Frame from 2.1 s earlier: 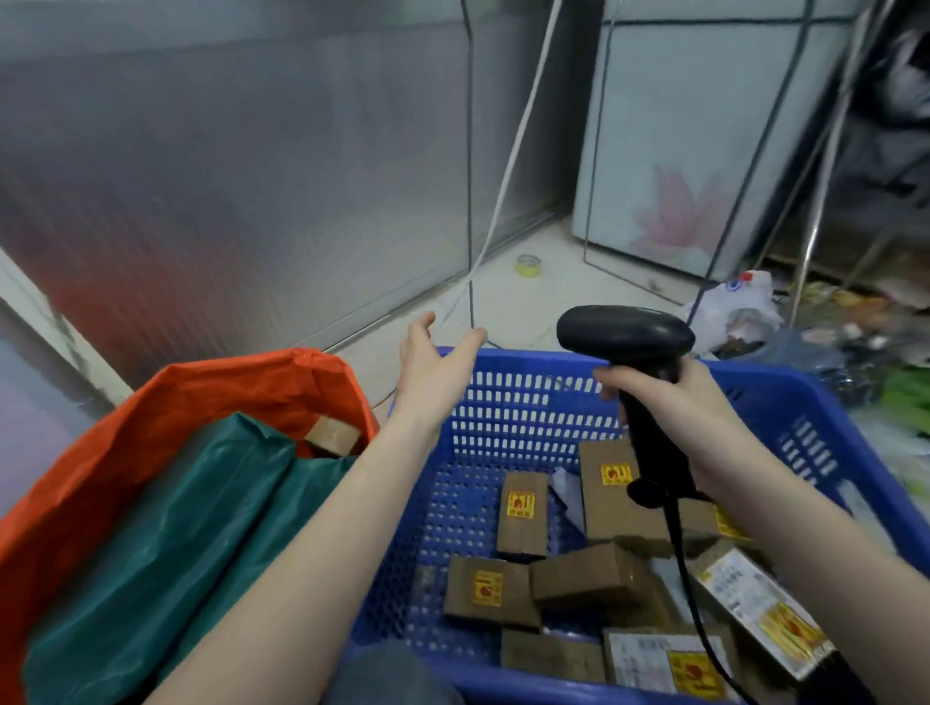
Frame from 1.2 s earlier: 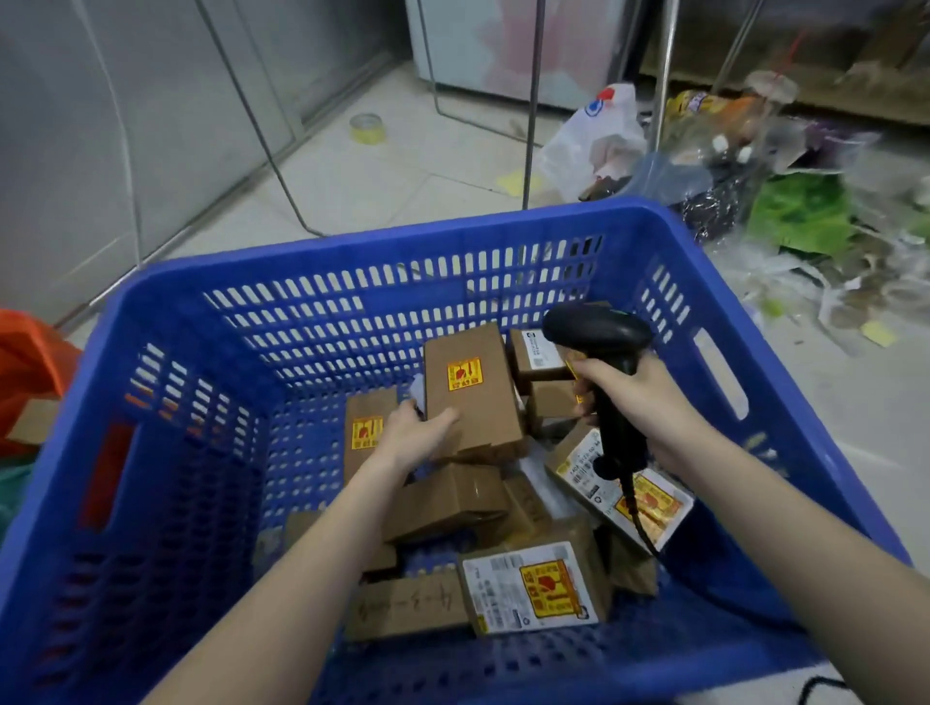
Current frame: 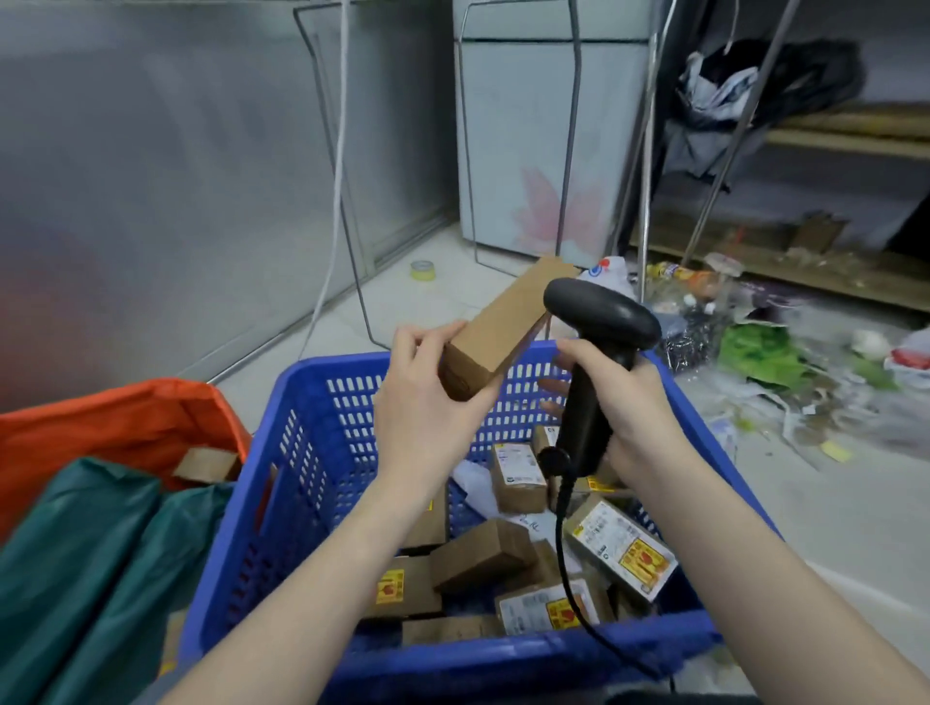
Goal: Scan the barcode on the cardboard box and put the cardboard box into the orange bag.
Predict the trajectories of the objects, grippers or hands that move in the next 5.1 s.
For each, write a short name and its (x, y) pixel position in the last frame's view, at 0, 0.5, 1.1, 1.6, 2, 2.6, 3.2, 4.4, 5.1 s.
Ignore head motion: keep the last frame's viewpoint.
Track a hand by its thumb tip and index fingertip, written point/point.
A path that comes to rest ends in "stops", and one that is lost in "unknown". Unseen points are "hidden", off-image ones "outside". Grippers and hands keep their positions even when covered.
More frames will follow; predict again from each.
black handheld barcode scanner: (594, 363) (624, 349) (635, 348) (583, 380) (580, 391) (582, 388) (405, 410) (101, 524) (526, 446)
flat cardboard box with 12V4A label: (509, 323) (521, 326) (544, 317) (470, 344) (458, 330) (455, 328) (269, 332) outside outside
left hand: (500, 372)/(464, 317) (553, 416)/(575, 364) (513, 351)/(519, 365) (449, 337)/(430, 332) (431, 327)/(412, 321) (425, 325)/(405, 319) (187, 357)/(158, 353) outside (412, 463)/(394, 411)
right hand: (551, 337)/(561, 338) (569, 332)/(592, 319) (584, 332)/(615, 322) (542, 360)/(547, 368) (535, 368)/(540, 379) (539, 365)/(545, 373) (354, 401)/(367, 409) (15, 538)/(47, 520) (486, 446)/(492, 448)

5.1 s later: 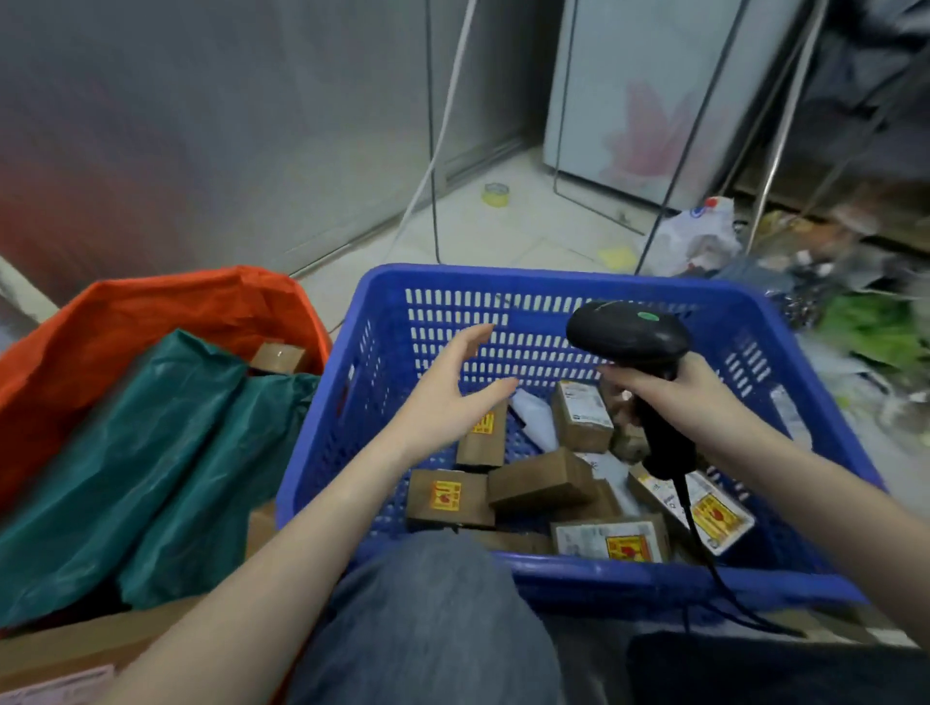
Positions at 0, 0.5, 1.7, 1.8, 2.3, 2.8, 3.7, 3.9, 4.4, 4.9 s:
black handheld barcode scanner: (645, 375) (659, 404) (803, 263) (809, 269) (815, 274) (816, 270) (751, 302) (745, 308) (752, 313) (743, 309)
small cardboard box with white shipping label: (541, 481) (548, 482) (603, 241) (605, 242) (648, 216) (674, 243) (564, 260) (566, 265) (559, 268) (547, 270)
left hand: (514, 375)/(496, 320) (564, 473)/(550, 416) (573, 216)/(541, 196) (579, 242)/(545, 207) (632, 294)/(658, 201) (627, 311)/(666, 212) (600, 267)/(551, 232) (604, 274)/(551, 235) (596, 274)/(543, 235) (589, 269)/(531, 236)
right hand: (598, 369)/(603, 372) (626, 401)/(626, 402) (748, 221)/(735, 220) (758, 222)/(740, 226) (781, 222)/(744, 250) (745, 250)/(750, 244) (692, 268)/(688, 295) (681, 278)/(683, 296) (687, 291)/(695, 305) (677, 284)/(690, 301)

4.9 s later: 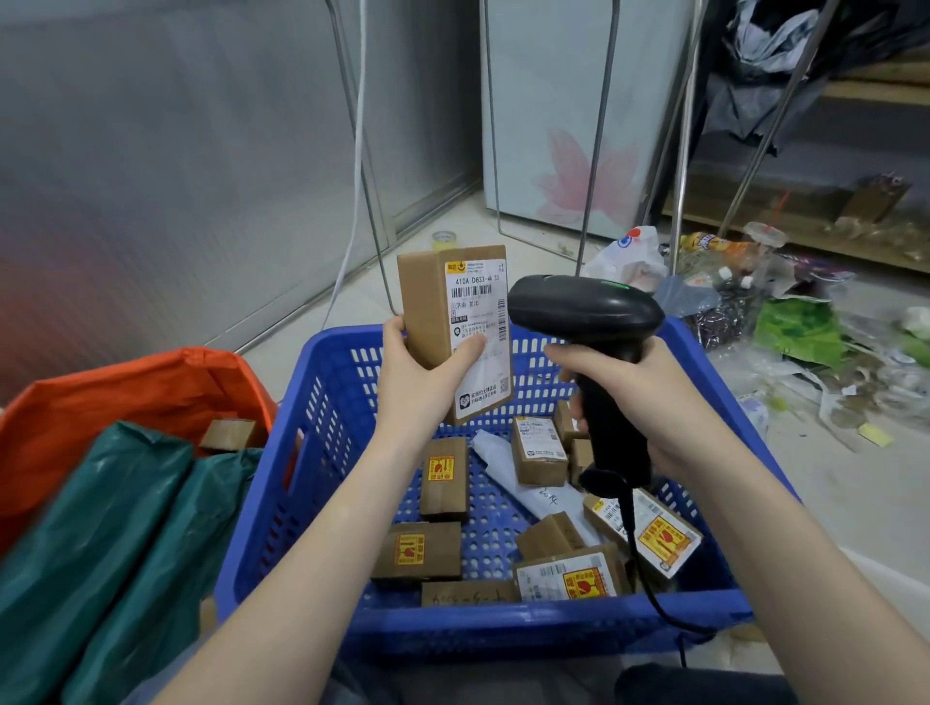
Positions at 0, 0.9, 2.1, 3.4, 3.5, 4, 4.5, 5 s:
black handheld barcode scanner: (599, 363) (36, 393) (431, 331) (704, 412) (709, 410) (799, 295) outside outside
small cardboard box with white shipping label: (456, 331) outside hidden hidden hidden hidden hidden hidden
small cardboard box with yellow fragile stickers: hidden hidden (570, 478) (633, 416) (636, 415) (646, 284) (685, 55) (740, 95)
left hand: (479, 334)/(428, 309) outside (239, 370)/(221, 328) (652, 427)/(639, 447) (653, 423)/(639, 440) (636, 342)/(589, 302) (497, 301)/(487, 121) (441, 152)/(483, 171)
right hand: (542, 347)/(557, 359) outside (389, 343)/(396, 346) (680, 394)/(676, 396) (685, 391)/(681, 392) (754, 265)/(753, 264) outside outside

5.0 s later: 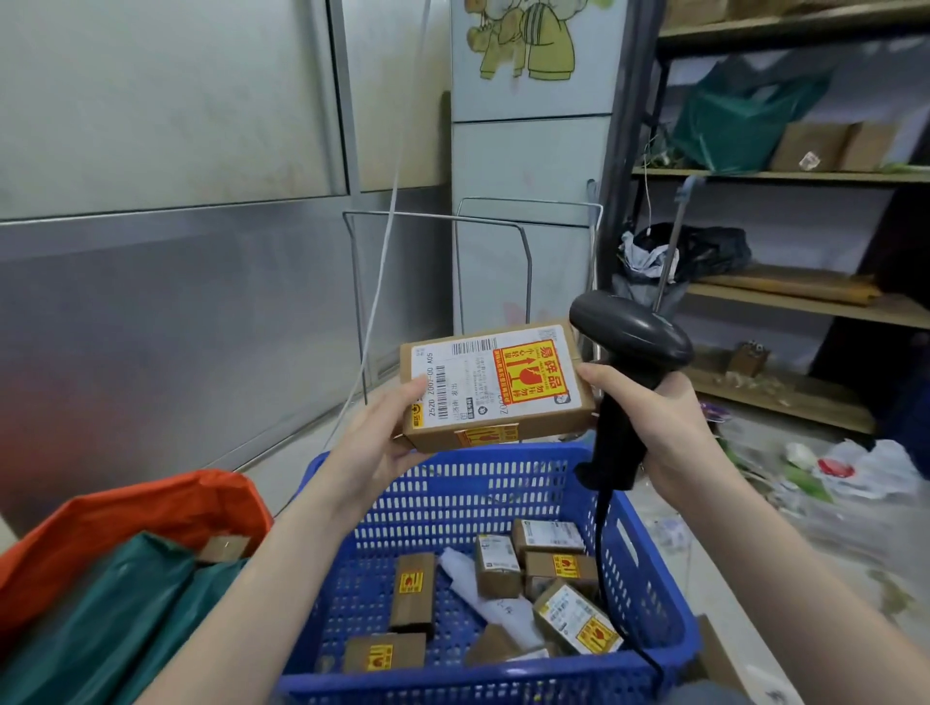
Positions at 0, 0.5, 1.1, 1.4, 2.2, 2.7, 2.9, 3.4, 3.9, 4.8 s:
black handheld barcode scanner: (626, 375) (608, 375) (579, 382) (582, 384) (439, 402) (235, 506) (227, 536) (260, 533) (442, 443) (599, 534)
small cardboard box with yellow fragile stickers: (497, 385) (456, 353) (448, 353) (437, 355) (311, 371) (115, 545) (132, 592) (162, 646) stops
left hand: (426, 379)/(442, 382) (436, 357)/(405, 335) (442, 359)/(384, 327) (432, 361)/(378, 330) (300, 393)/(245, 366) (107, 570)/(54, 553) (117, 619)/(78, 603) (147, 574)/(73, 570) (348, 445)/(304, 417) (546, 577)/(526, 566)
right hand: (578, 363)/(589, 360) (559, 358)/(565, 357) (527, 368)/(529, 371) (530, 372)/(529, 376) (391, 388)/(403, 371) (191, 510)/(197, 503) (186, 540)/(193, 529) (226, 537)/(227, 532) (415, 445)/(419, 444) (583, 536)/(583, 540)

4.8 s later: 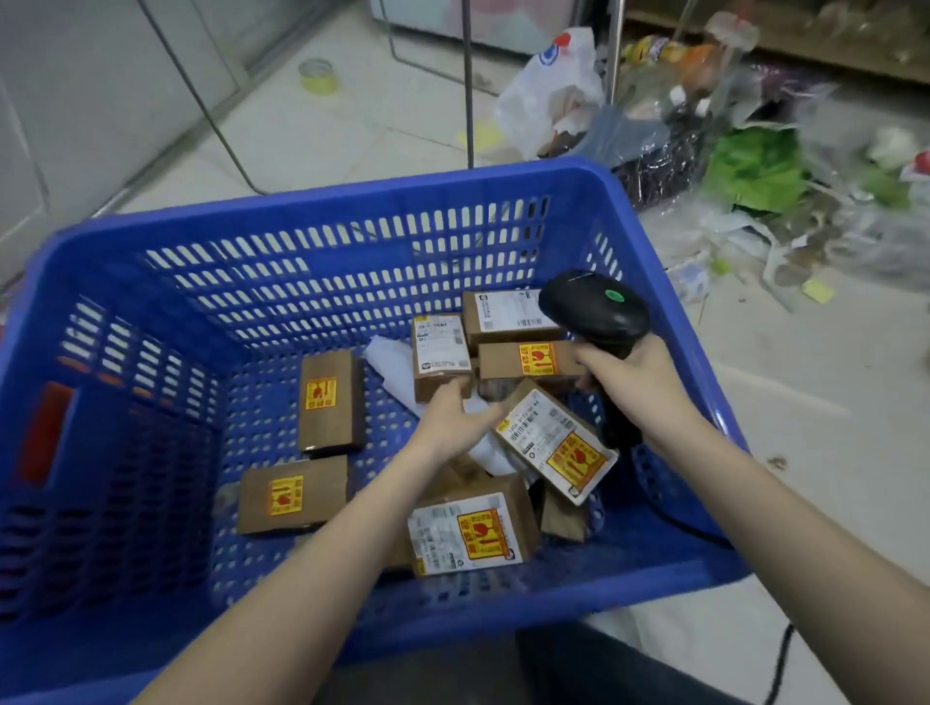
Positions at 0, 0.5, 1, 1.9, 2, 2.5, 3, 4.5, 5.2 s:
black handheld barcode scanner: (603, 342) (578, 359) (631, 230) hidden hidden hidden hidden outside outside
small cardboard box with fragile sticker and handwriting: (554, 442) (569, 444) (475, 344) hidden hidden hidden hidden outside outside
left hand: (506, 401)/(477, 377) (547, 422)/(504, 404) (431, 247)/(389, 260) unknown
right hand: (574, 346)/(572, 353) (549, 363)/(549, 366) (550, 224)/(564, 228) unknown

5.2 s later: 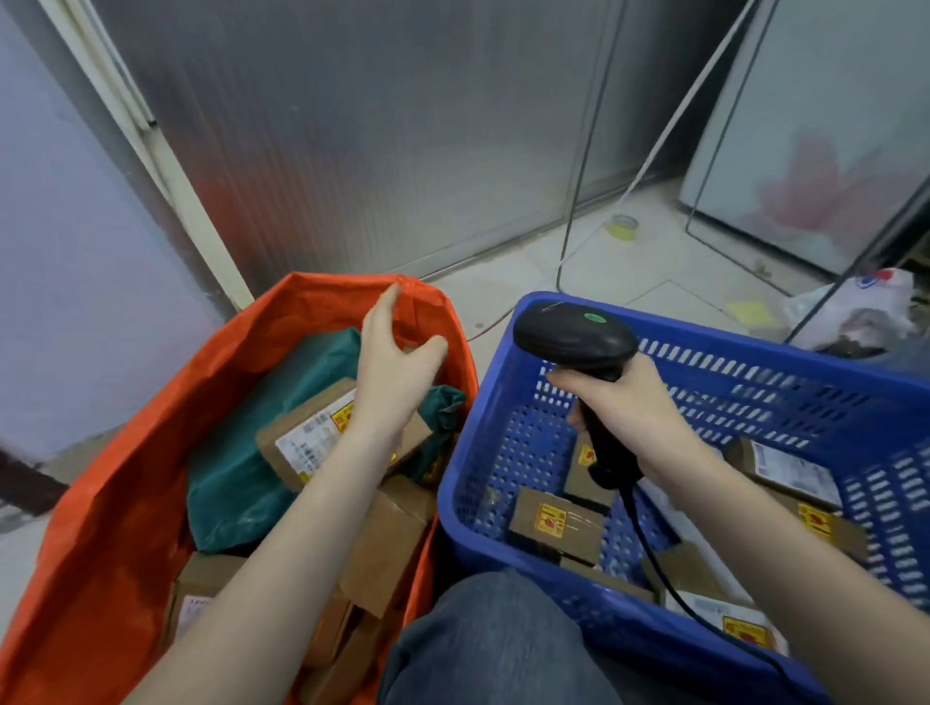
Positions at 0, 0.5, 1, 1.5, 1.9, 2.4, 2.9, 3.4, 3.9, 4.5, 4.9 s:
black handheld barcode scanner: (590, 375) outside outside (902, 524) (910, 517) outside outside outside outside outside (865, 388)
small cardboard box with yellow fragile stickers: (811, 525) (811, 525) (811, 525) (808, 518) (812, 516) outside outside (791, 291) (806, 299) (777, 287) (633, 239)
left hand: (437, 337)/(396, 276) (793, 376)/(745, 303) (823, 496)/(784, 437) (788, 540)/(775, 484) (799, 528)/(783, 484) (900, 356)/(868, 367) (870, 363)/(829, 344) (802, 348)/(732, 312) (822, 352)/(739, 313) (771, 337)/(721, 306) (610, 283)/(557, 261)
right hand: (551, 372)/(556, 379) outside outside (861, 502)/(868, 503) (873, 495)/(873, 498) outside outside outside (919, 432)/outside outside (811, 374)/(808, 371)

